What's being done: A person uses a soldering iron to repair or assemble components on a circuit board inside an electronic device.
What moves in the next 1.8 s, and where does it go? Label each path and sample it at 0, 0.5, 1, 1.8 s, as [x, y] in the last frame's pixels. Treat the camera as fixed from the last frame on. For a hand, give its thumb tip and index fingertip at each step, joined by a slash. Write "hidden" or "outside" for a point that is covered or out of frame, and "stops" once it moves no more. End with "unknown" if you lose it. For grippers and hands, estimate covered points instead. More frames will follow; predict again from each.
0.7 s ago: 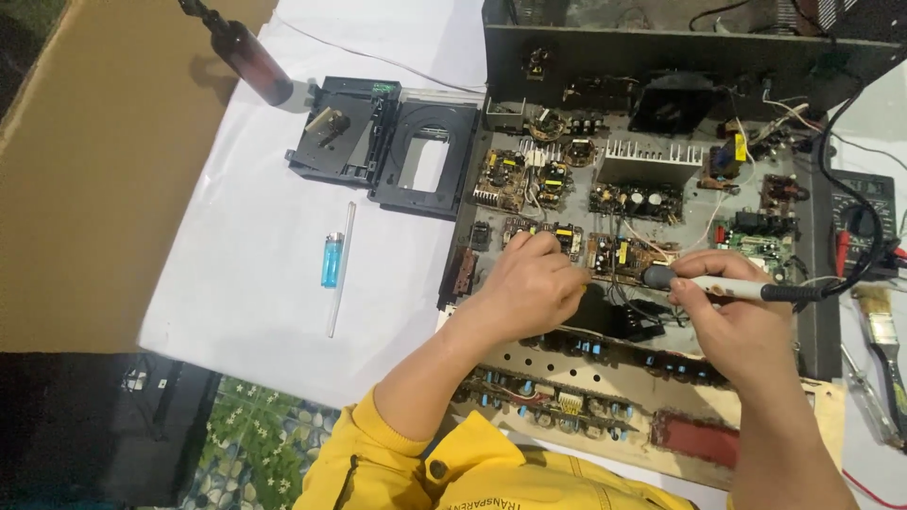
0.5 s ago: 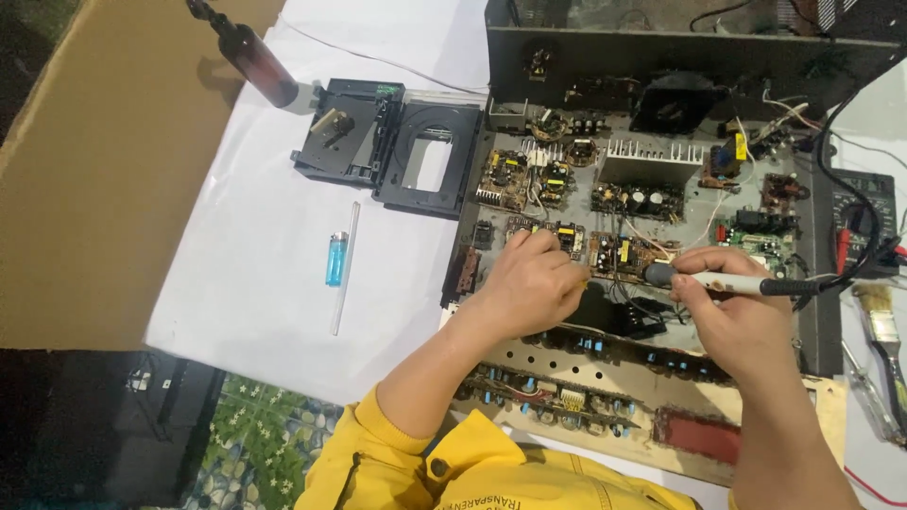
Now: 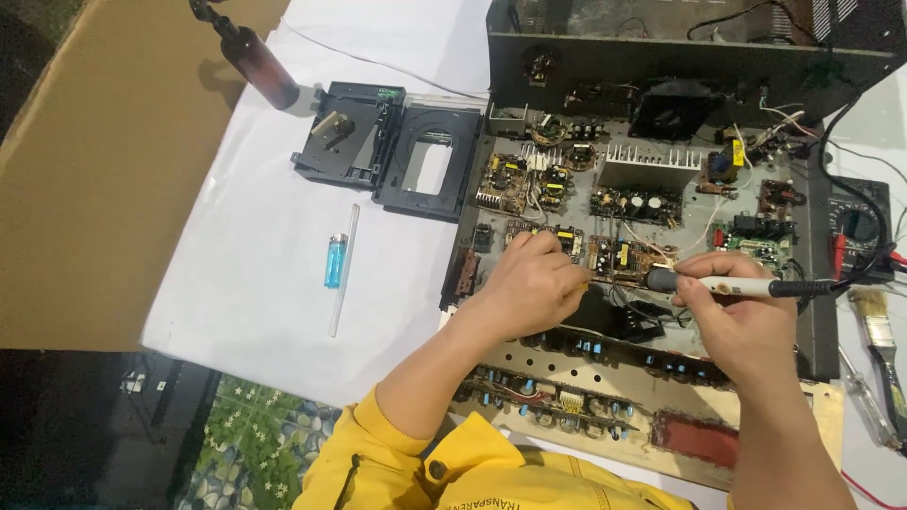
white and gray soldering iron: [728, 285] [722, 284] [718, 285] [752, 282]
left hand: [585, 278]/[584, 278] [586, 281]/[585, 276] [582, 281]/[586, 276] [641, 265]/[614, 274]
right hand: [682, 277]/[683, 275] [678, 278]/[682, 276] [676, 278]/[678, 276] [717, 277]/[713, 272]

